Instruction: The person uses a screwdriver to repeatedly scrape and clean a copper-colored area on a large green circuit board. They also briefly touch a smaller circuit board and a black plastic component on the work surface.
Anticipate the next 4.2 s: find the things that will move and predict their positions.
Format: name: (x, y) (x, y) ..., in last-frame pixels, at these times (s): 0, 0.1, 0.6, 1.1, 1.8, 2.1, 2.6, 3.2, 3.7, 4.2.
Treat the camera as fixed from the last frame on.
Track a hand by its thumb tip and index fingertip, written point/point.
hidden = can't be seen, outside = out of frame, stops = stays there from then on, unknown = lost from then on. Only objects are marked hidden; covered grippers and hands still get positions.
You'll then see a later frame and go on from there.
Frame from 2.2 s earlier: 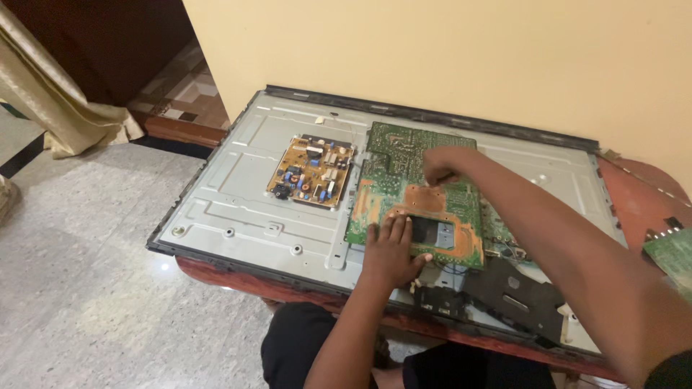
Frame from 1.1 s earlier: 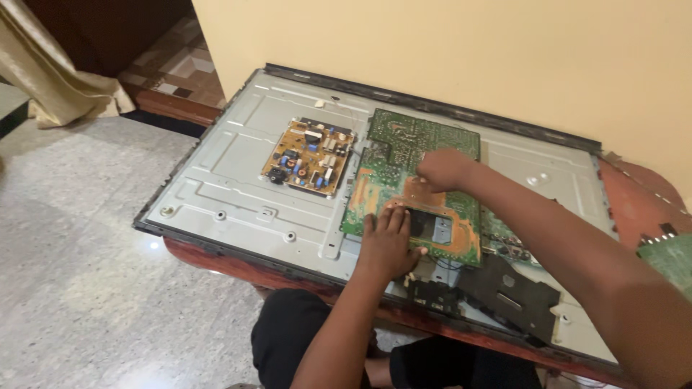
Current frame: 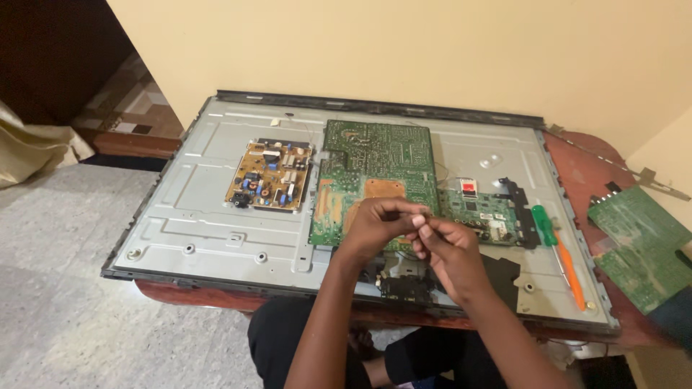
small red-handled screwdriver: (425, 223) (430, 224) (426, 225) (437, 248) (410, 209) (414, 201) (408, 201) (401, 204) stops
left hand: (420, 218)/(425, 210) (426, 221)/(430, 213) (425, 207)/(422, 209) (332, 161)/(334, 175) (354, 203)/(346, 184) (376, 206)/(376, 201) (378, 203)/(379, 195) (366, 194)/(369, 189) (320, 196)/(307, 184) (328, 225)/(312, 203)
right hand: (426, 229)/(416, 224) (432, 234)/(421, 227) (420, 237)/(413, 227) (421, 258)/(423, 261) (398, 210)/(394, 202) (410, 201)/(409, 194) (408, 206)/(406, 197) (396, 212)/(394, 203) (391, 205)/(386, 200) (394, 207)/(388, 200)

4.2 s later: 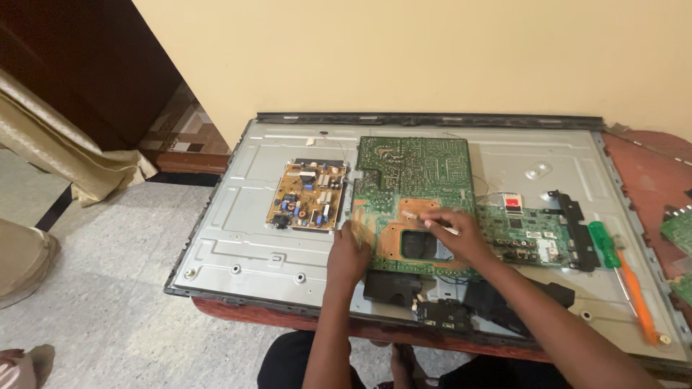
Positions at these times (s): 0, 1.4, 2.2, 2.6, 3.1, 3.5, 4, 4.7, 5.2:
small red-handled screwdriver: (435, 223) (422, 211) (407, 164) (396, 156) (391, 174) (396, 189) (410, 161) (397, 165) (395, 171)
right hand: (430, 225)/(424, 218) (413, 211)/(412, 206) (397, 180)/(407, 175) (384, 169)/(398, 167) (379, 183)/(395, 176) (386, 196)/(399, 195) (404, 178)/(406, 168) (397, 185)/(400, 174) (401, 188)/(402, 177)

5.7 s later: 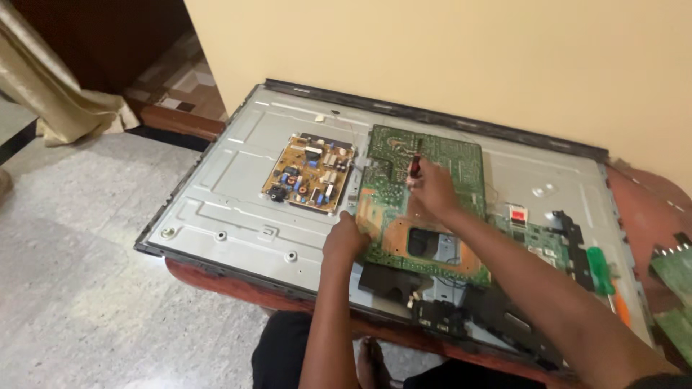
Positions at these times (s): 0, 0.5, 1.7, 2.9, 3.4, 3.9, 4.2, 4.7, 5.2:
small red-handled screwdriver: (414, 168) (415, 181) (434, 196) (455, 215) (454, 218) (450, 220) stops
left hand: (368, 241)/(348, 228) (371, 242)/(348, 228) (405, 212)/(405, 206) (382, 199)/(368, 217) (339, 175)/(362, 199) (304, 177)/(385, 162) (372, 236)/(348, 229) (372, 241)/(350, 230) (378, 233)/(389, 218)
right hand: (411, 191)/(415, 184) (410, 203)/(412, 192) (421, 199)/(420, 198) (444, 217)/(443, 211) (442, 217)/(442, 208) (439, 219)/(439, 209) (434, 223)/(433, 215) stops

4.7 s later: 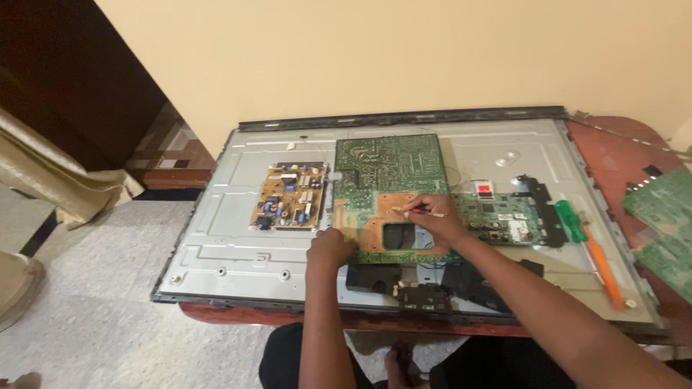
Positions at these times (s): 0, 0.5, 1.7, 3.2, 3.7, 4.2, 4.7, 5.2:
small red-handled screwdriver: (419, 212) (420, 211) (415, 209) (436, 194) (447, 183) (393, 196) stops
left hand: (355, 245)/(335, 240) (359, 236)/(367, 220) (356, 219)/(359, 210) (325, 226)/(329, 222) (343, 219)/(345, 213) (379, 223)/(378, 204) (370, 215)/(363, 198) (364, 207)/(363, 198)
right hand: (409, 216)/(408, 211) (409, 214)/(409, 210) (405, 212)/(405, 206) (423, 192)/(427, 185) (428, 193)/(443, 180) (426, 200)/(428, 194) stops

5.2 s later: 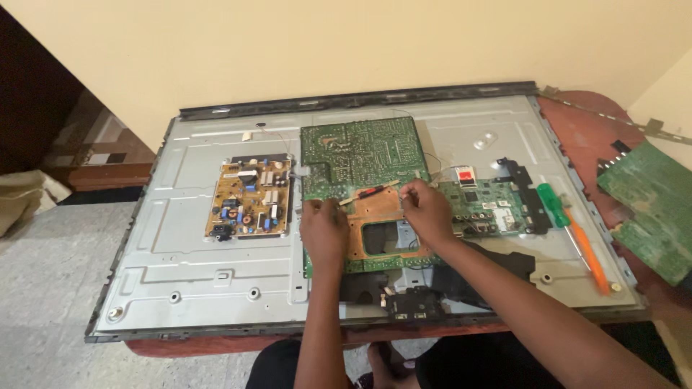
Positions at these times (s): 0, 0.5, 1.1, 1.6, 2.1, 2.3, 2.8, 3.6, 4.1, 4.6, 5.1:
small red-handled screwdriver: (370, 192) (368, 193) (388, 198) (391, 196) (391, 197) (390, 192) (389, 190) (424, 184) (427, 183) (423, 185) (408, 193)
left hand: (337, 211)/(335, 200) (337, 214)/(338, 208) (361, 221)/(364, 213) (364, 218)/(364, 214) (363, 218)/(359, 215) (364, 213)/(357, 209) (358, 213)/(358, 209) (337, 215)/(334, 217) (304, 200)/(307, 219) (266, 225)/(269, 233) (297, 242)/(294, 231)
right hand: (405, 196)/(405, 192) (404, 196)/(404, 192) (397, 199)/(396, 189) (399, 198)/(400, 186) (412, 192)/(402, 180) (413, 195)/(404, 182) (398, 198)/(401, 180) (414, 182)/(425, 173) (422, 191)/(407, 183) (419, 193)/(405, 191) (403, 202)/(389, 198)

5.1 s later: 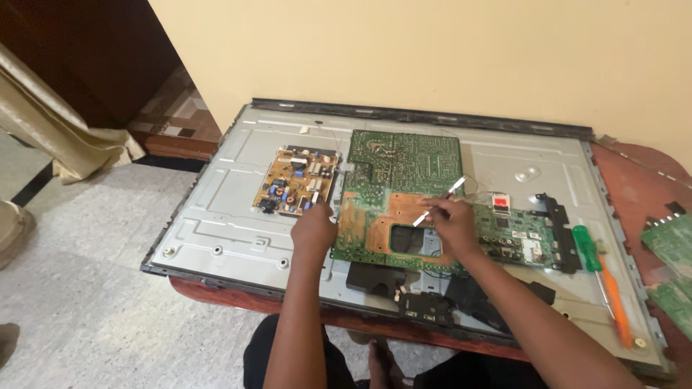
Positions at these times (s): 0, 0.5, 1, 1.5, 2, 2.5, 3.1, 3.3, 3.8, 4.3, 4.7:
small red-handled screwdriver: (440, 201) (449, 191) (425, 210) (434, 197) (436, 195) (407, 220) (387, 227) (390, 224) (414, 224) (436, 226) (452, 225)
left hand: (330, 222)/(329, 212) (337, 227)/(335, 220) (366, 268)/(330, 227) (358, 286)/(334, 275) (402, 286)/(395, 261) (408, 290)/(396, 269) (405, 286)/(396, 264) stops
right hand: (433, 209)/(421, 202) (439, 194)/(441, 181) (412, 216)/(418, 208) (420, 200)/(429, 196) (433, 203)/(435, 180) (408, 232)/(428, 184) (388, 242)/(387, 231) (397, 243)/(397, 232) (417, 245)/(415, 233) (439, 243)/(440, 234) (446, 241)/(447, 237)

